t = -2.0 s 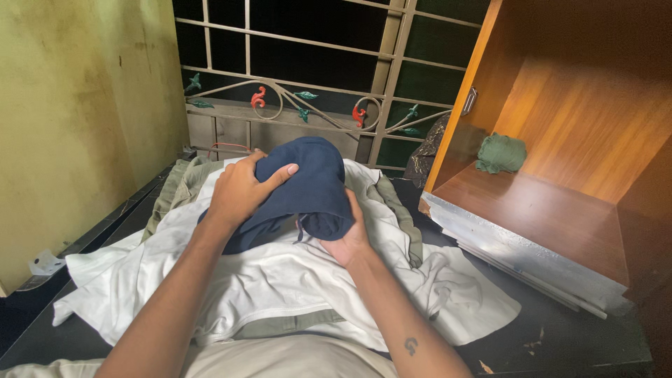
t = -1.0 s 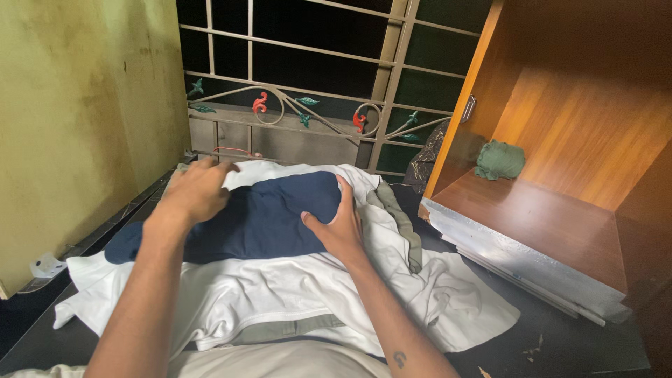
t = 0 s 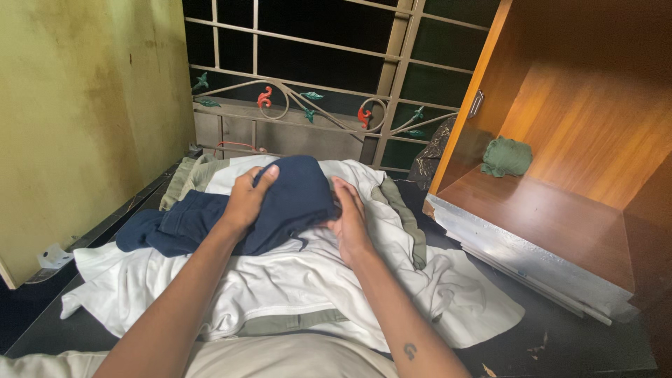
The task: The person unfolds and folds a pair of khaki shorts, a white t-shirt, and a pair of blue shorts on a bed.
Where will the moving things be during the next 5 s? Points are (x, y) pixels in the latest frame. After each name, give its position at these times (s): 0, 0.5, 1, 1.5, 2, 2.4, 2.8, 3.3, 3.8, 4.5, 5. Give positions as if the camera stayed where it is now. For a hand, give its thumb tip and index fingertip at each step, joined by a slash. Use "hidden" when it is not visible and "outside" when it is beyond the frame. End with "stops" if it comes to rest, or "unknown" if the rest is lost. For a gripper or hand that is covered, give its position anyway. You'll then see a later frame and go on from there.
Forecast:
navy blue shorts: (268, 208) (267, 206) (274, 220) (280, 225) (279, 221) (272, 208) (273, 205) (289, 195) (288, 133) (309, 134) (295, 196)
left hand: (275, 170)/(279, 179) (267, 167)/(276, 179) (292, 196)/(289, 172) (303, 198)/(303, 190) (299, 180)/(293, 160) (267, 174)/(271, 174) (270, 169)/(271, 170) (259, 153)/(258, 151) (263, 51)/(249, 43) (274, 61)/(261, 64) (297, 133)/(288, 150)
right hand: (342, 186)/(333, 179) (330, 188)/(301, 194) (375, 187)/(372, 186) (374, 184)/(374, 167) (326, 197)/(337, 168) (334, 192)/(368, 180) (345, 188)/(345, 184) (345, 176)/(352, 170) (359, 87)/(369, 75) (374, 74)/(381, 71) (321, 136)/(315, 157)

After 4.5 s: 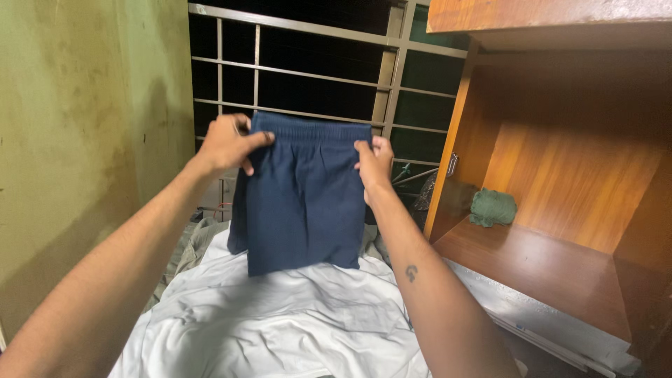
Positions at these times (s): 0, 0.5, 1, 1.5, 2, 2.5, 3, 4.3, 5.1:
navy blue shorts: (302, 194) (290, 251) (291, 251) (294, 232) (302, 194) (300, 174) (292, 181) (291, 225) (288, 254)
left hand: (272, 137)/(260, 139) (292, 193)/(284, 208) (289, 192)/(287, 202) (253, 166)/(245, 170) (206, 118)/(200, 124) (188, 69)/(179, 70) (158, 21)/(158, 37) (176, 221)/(173, 217) (285, 189)/(290, 189)
right hand: (357, 142)/(363, 139) (313, 194)/(309, 213) (309, 195)/(307, 205) (353, 176)/(354, 187) (413, 138)/(408, 143) (427, 97)/(418, 101) (430, 80)/(432, 89) (400, 214)/(395, 222) (330, 187)/(322, 199)

